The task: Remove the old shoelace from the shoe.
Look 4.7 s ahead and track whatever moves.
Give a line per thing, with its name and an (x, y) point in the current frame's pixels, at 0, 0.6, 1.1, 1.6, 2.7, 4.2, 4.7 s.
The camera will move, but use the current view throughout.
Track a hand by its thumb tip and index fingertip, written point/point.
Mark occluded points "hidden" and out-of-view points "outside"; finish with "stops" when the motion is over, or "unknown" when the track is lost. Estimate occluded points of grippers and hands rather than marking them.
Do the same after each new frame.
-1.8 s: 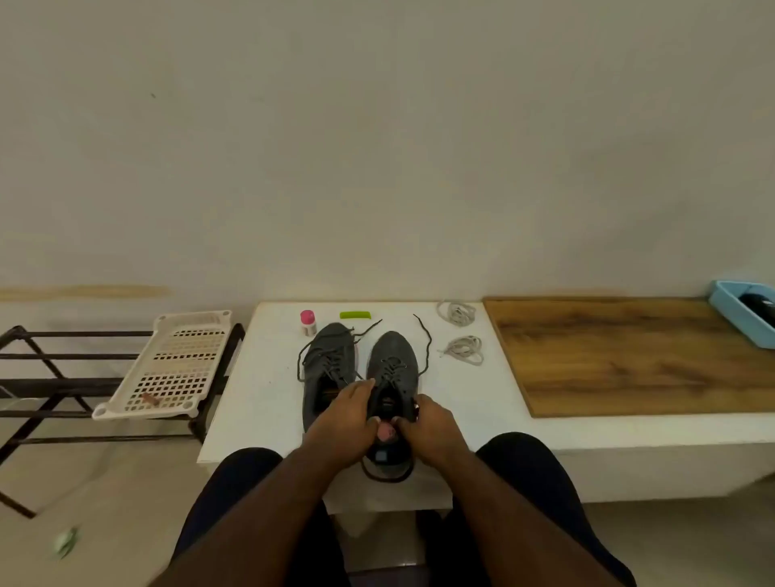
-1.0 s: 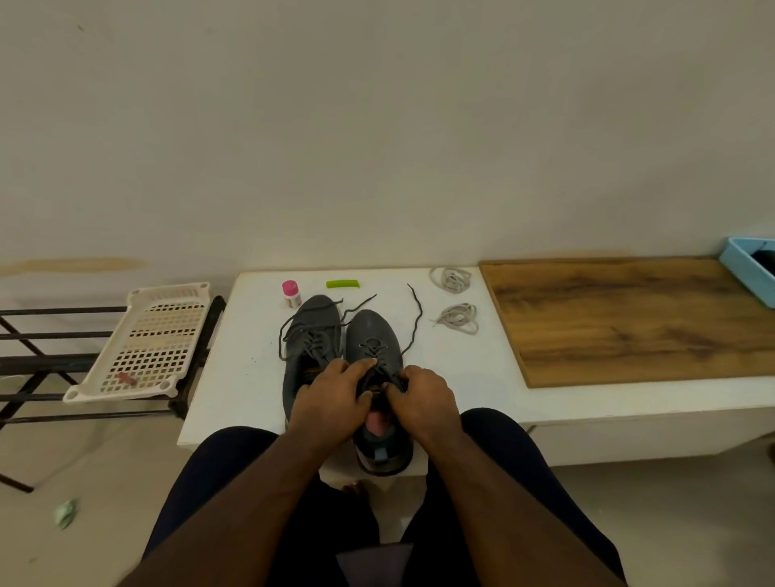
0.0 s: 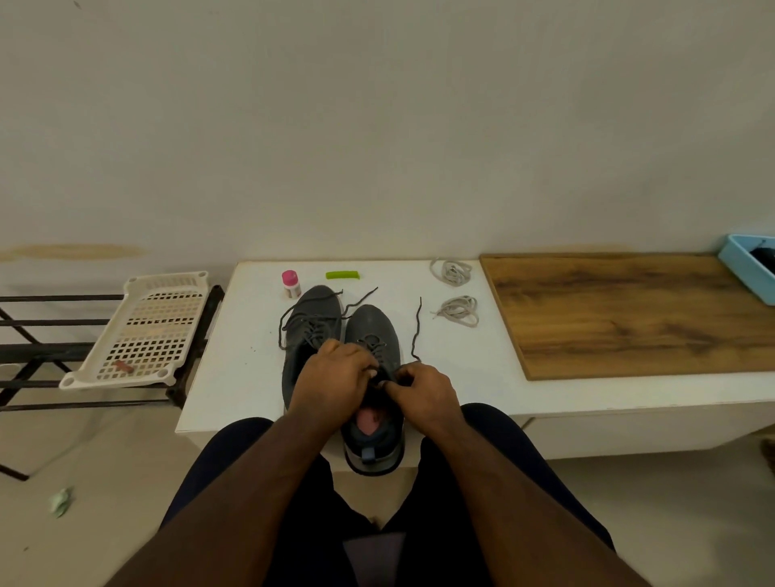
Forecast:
left hand: (369, 368)/(376, 364) (334, 347)/(341, 338) (375, 385)/(382, 359) (374, 374)/(367, 376) (365, 361)/(362, 363) (358, 369)/(351, 376) (360, 368)/(353, 375)
right hand: (382, 383)/(391, 387) (380, 383)/(393, 387) (382, 385)/(392, 388) (383, 386)/(393, 387) (383, 385)/(393, 377) (387, 363)/(384, 342) (375, 375)/(374, 354)

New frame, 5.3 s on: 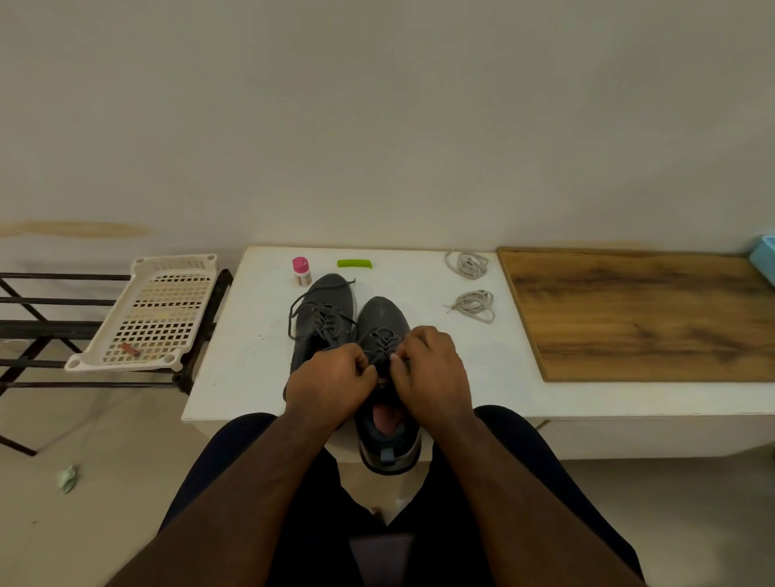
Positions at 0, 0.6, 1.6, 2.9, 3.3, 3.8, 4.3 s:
old dark shoelace: (387, 346) (388, 345) (417, 365) (395, 350) (394, 348) stops
left hand: (372, 362)/(363, 368) (372, 363)/(364, 368) (375, 363)/(360, 365) (386, 353)/(384, 355) (372, 347)/(376, 347) stops
right hand: (400, 354)/(405, 350) (387, 373)/(389, 358) (437, 334)/(448, 319) (406, 371)/(417, 370) (414, 368)/(425, 368) (407, 371)/(417, 370) (405, 373)/(416, 371)

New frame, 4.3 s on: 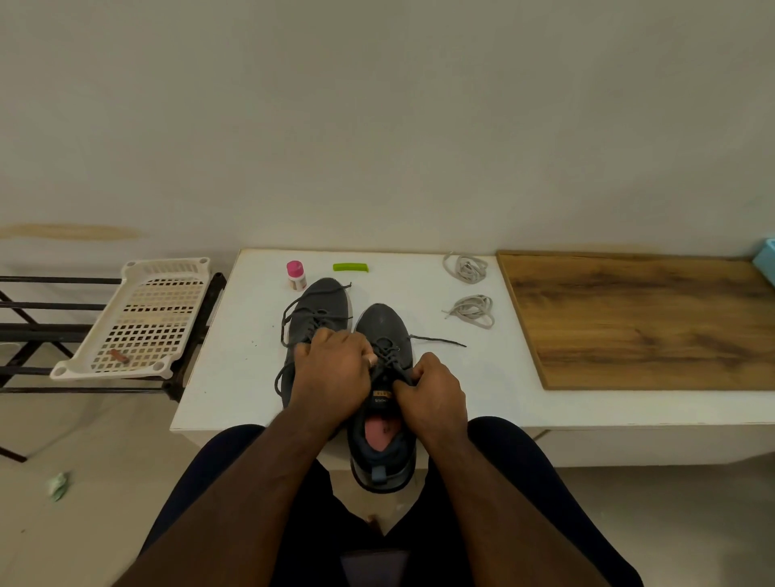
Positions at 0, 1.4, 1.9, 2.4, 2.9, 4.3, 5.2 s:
old dark shoelace: (386, 353) (386, 355) (384, 354) (380, 354) (376, 355) (375, 355) (367, 355)
left hand: (363, 351)/(367, 355) (371, 356)/(375, 354) (356, 350)/(366, 353) (349, 351)/(360, 356) (347, 349)/(356, 354) (338, 350)/(350, 347) (327, 347)/(340, 340)

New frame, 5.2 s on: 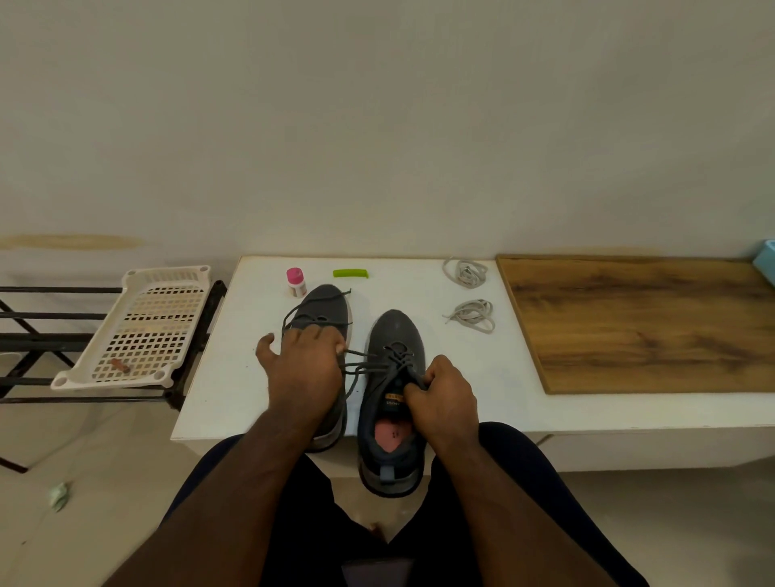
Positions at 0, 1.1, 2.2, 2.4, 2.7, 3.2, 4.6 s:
old dark shoelace: (368, 362) (392, 358) stops
left hand: (328, 354)/(341, 347) (370, 366)/(358, 390) stops
right hand: (415, 386)/(426, 386) (407, 365)/(401, 364) (416, 364)/(409, 372) (393, 370)/(391, 377) (405, 366)/(400, 372) (399, 372)/(393, 378) (410, 367)/(405, 371)

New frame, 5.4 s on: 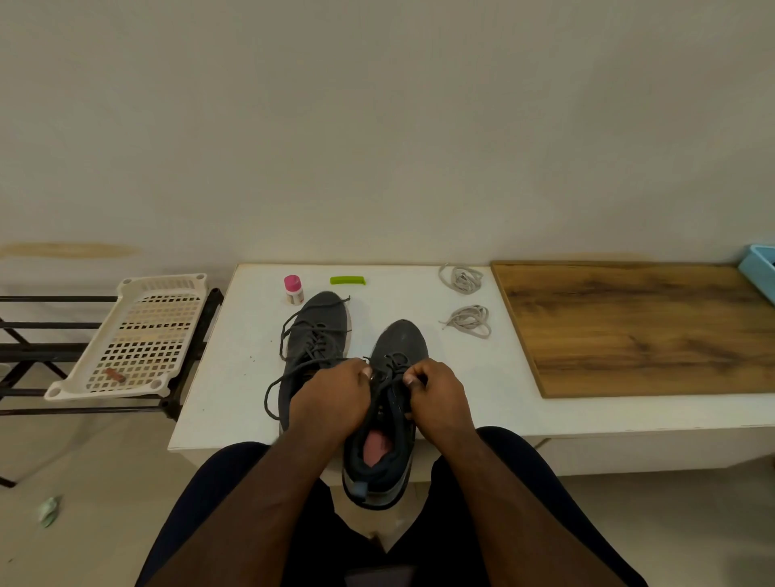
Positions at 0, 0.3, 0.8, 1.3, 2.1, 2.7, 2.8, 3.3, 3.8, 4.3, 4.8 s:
dark grey sneaker: (312, 359) (312, 359) (312, 359) (312, 359) (312, 359) (312, 359) (314, 361) (316, 354) (309, 338) (308, 347) (308, 347)
left hand: (364, 367)/(369, 374) (368, 382)/(394, 364) (350, 374)/(365, 373) (369, 372)/(372, 367) (373, 381)/(366, 388) (377, 381)/(369, 388) (377, 379)/(370, 387) (341, 383)/(343, 377) (331, 361)/(333, 359) (368, 378)/(360, 381) (372, 383)/(368, 378)
right hand: (412, 378)/(405, 385) (397, 382)/(392, 381) (401, 381)/(402, 389) (406, 384)/(392, 378) (398, 375)/(392, 368) (416, 375)/(406, 378) (421, 374)/(410, 377) (408, 373)/(403, 381) (400, 370)/(391, 372) (433, 370)/(421, 365) (379, 401)/(390, 396)

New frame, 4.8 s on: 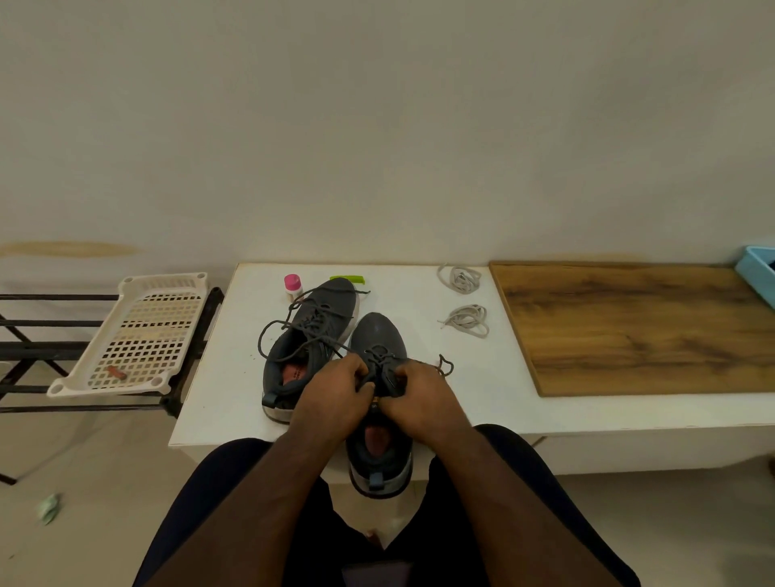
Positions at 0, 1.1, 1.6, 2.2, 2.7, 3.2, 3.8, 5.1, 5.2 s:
left hand: (371, 381)/(366, 376) (358, 357)/(366, 358) (377, 365)/(379, 371) (379, 368)/(375, 370) (381, 376)/(377, 366) (382, 376)/(378, 358) (380, 379)/(376, 359) (380, 374)/(381, 370) (367, 361)/(370, 362)
right hand: (377, 397)/(389, 393) (401, 385)/(410, 392) stops

